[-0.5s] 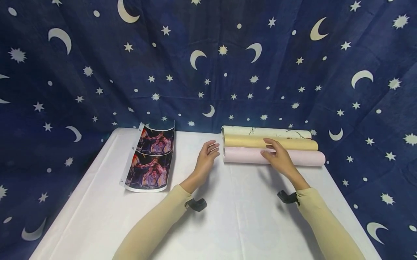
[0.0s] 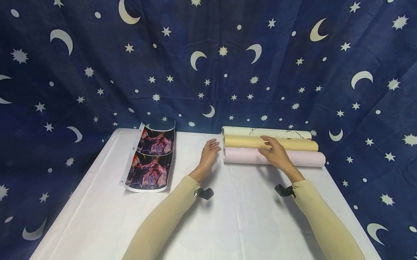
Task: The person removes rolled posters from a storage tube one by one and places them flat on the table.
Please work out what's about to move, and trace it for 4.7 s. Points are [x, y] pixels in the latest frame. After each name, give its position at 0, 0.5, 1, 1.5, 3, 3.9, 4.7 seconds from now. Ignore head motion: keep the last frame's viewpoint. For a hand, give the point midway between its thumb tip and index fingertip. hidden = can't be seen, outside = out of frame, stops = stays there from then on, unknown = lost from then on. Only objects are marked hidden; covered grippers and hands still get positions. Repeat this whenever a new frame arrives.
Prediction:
yellow storage tube: [271, 143] [271, 143] [271, 144] [271, 143] [276, 137] [279, 149] [272, 166]
left hand: [219, 143] [221, 141] [225, 140] [228, 139] [231, 129] [229, 139] [220, 160]
right hand: [262, 143] [258, 140] [254, 140] [253, 139] [255, 135] [254, 145] [245, 165]

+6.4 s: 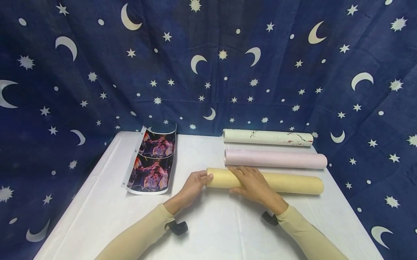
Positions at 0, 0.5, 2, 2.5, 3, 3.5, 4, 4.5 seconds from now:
yellow storage tube: [265, 182] [266, 182] [276, 181] [279, 180] [281, 178] [283, 177] [285, 176] [288, 177]
purple team photo poster: hidden hidden [241, 177] [234, 174] [228, 170] [223, 168] [217, 165] [210, 164]
left hand: [216, 176] [213, 178] [203, 173] [195, 168] [189, 165] [182, 162] [175, 160] [167, 159]
right hand: [231, 180] [232, 179] [242, 178] [245, 176] [247, 173] [250, 173] [252, 172] [255, 172]

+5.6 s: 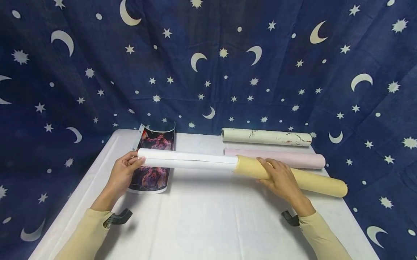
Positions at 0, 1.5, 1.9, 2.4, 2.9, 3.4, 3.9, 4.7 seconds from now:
yellow storage tube: [290, 176] [281, 173] [280, 170] [279, 165] [275, 159] stops
purple team photo poster: [188, 160] [172, 141] [170, 140] [171, 140] [170, 139] [173, 141] [189, 150] [205, 166]
pink storage tube: [274, 157] [274, 157] [274, 154] [271, 147] stops
left hand: [145, 157] [126, 151] [125, 149] [126, 149] [126, 149] [129, 150] [146, 152] [165, 163]
right hand: [259, 171] [249, 173] [248, 168] [249, 163] [246, 157] [245, 153] [252, 146] [232, 169]

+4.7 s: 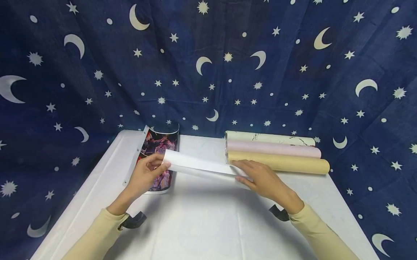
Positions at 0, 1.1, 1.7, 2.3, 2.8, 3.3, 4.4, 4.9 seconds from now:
purple team photo poster: [208, 168] [215, 178] [214, 170] [214, 161] [212, 163] [212, 158] [217, 167] [217, 166]
left hand: [169, 163] [173, 166] [169, 151] [195, 158] [194, 160] [190, 161] [188, 165] [186, 163]
right hand: [235, 171] [239, 171] [243, 170] [239, 170] [240, 170] [246, 166] [247, 167] [250, 166]

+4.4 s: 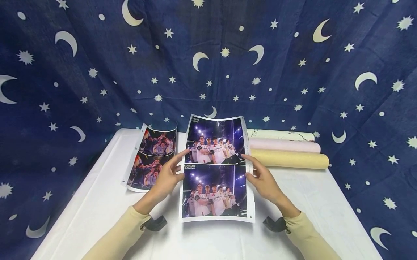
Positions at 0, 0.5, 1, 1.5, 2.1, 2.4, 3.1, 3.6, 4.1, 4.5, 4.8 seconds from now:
purple team photo poster: [216, 165] [215, 163] [214, 163] [209, 159] [204, 151] [205, 149] [201, 151] [200, 152] [198, 159] stops
left hand: [186, 164] [184, 162] [184, 162] [182, 157] [182, 148] [183, 147] [180, 149] [178, 150] [178, 148] [181, 147] [184, 147]
right hand: [246, 165] [249, 163] [247, 164] [241, 161] [233, 154] [233, 154] [227, 156] [222, 157] [224, 161] [230, 163] [237, 160]

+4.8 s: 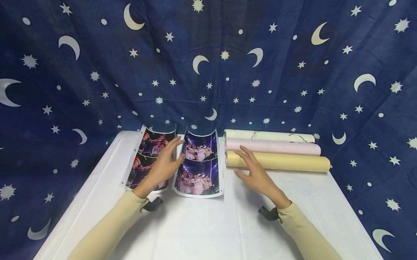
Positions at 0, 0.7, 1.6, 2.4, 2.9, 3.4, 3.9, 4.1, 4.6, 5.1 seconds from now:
left hand: [184, 148] [199, 142] [216, 134] [226, 133] [231, 134] [230, 137] [230, 138] [230, 136] stops
right hand: [237, 162] [254, 151] [264, 137] [263, 136] [261, 138] [259, 141] [257, 141] [255, 140] [254, 135] [253, 137]

